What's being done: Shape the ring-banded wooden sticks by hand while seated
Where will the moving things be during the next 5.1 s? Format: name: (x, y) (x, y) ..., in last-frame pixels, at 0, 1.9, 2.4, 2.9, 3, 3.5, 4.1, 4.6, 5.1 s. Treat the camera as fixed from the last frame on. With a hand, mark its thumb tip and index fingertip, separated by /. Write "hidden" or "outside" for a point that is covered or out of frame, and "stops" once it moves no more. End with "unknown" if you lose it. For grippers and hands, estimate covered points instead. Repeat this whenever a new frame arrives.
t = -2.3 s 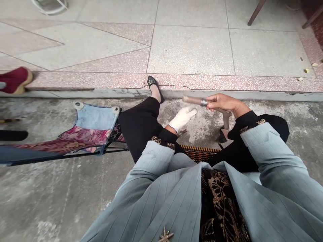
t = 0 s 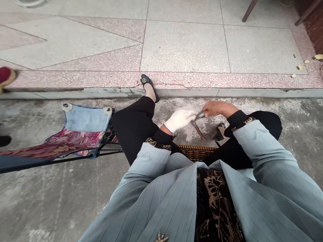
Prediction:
bent wooden stick with metal rings: (201, 115) (204, 95) (201, 117) (202, 106) (203, 119) (204, 103) (203, 100) (201, 113) (201, 99)
right hand: (205, 117)/(204, 117) (201, 100)/(197, 98) (206, 121)/(199, 119) (206, 110)/(203, 109) (207, 119)/(203, 119) (206, 107)/(204, 105) (203, 105)/(202, 105) (205, 115)/(205, 115) (199, 102)/(202, 105)

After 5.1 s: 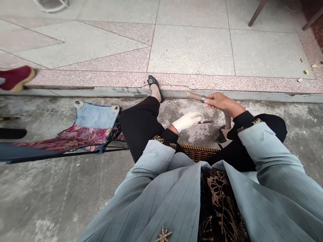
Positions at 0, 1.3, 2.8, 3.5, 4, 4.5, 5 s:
bent wooden stick with metal rings: (206, 100) (206, 110) (207, 114) (207, 99) (206, 114) (206, 111) (211, 96)
left hand: (203, 118)/(202, 123) (200, 113)/(199, 117) (202, 114)/(202, 116) (202, 120)/(200, 125) (198, 113)/(199, 115) (202, 120)/(200, 123) (202, 116)/(201, 120)
right hand: (203, 103)/(206, 106) (206, 114)/(205, 116) (209, 120)/(205, 120) (206, 103)/(209, 105) (208, 119)/(207, 119) (208, 114)/(211, 114) (208, 98)/(209, 101)

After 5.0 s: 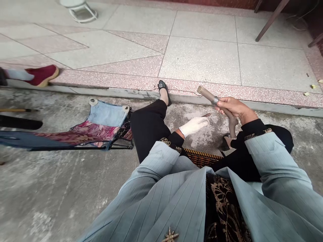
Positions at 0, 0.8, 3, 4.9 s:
bent wooden stick with metal rings: (218, 103) (217, 102) (214, 113) hidden
right hand: (216, 105)/(216, 108) (214, 104)/(217, 107) (214, 119)/(212, 119) unknown

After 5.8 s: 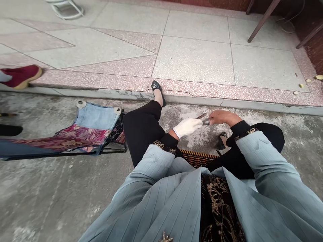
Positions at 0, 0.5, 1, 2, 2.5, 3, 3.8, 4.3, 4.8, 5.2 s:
bent wooden stick with metal rings: (207, 122) (210, 103) (207, 126) (207, 118) (209, 107) (207, 122) (212, 103) (207, 116) (210, 110) (208, 124)
left hand: (201, 126)/(201, 128) (202, 123)/(202, 126) (200, 122)/(201, 124) (199, 119)/(200, 122) (202, 124)/(201, 128) (199, 119)/(199, 123) (200, 117)/(199, 123) (203, 126)/(202, 130) (201, 119)/(201, 124) (203, 127)/(202, 129)
right hand: (209, 124)/(211, 124) (207, 107)/(211, 109) (211, 130)/(209, 129) (208, 122)/(205, 122) (208, 111)/(211, 112) (209, 126)/(208, 126) (209, 107)/(211, 110) (210, 120)/(212, 120) (210, 114)/(208, 115) (211, 126)/(212, 126)

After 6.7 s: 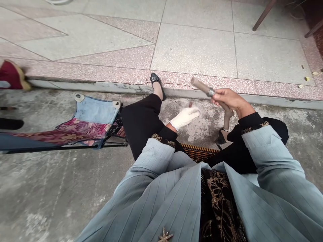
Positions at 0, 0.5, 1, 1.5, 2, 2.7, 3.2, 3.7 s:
bent wooden stick with metal rings: (214, 95) (209, 106) (213, 95) (206, 113) (215, 94) (212, 116) (212, 110) (214, 96)
left hand: (200, 114)/(200, 118) (202, 118)/(200, 122) (201, 112)/(200, 117) (203, 119)/(200, 123) (201, 114)/(200, 118) (201, 114)/(200, 118) (205, 119)/(201, 124) (197, 105)/(201, 114)
right hand: (211, 101)/(210, 101) (211, 110)/(211, 110) (210, 100)/(210, 101) (209, 117)/(211, 116) (212, 100)/(212, 101) (216, 119)/(211, 118) (215, 114)/(214, 112) (214, 99)/(212, 99)

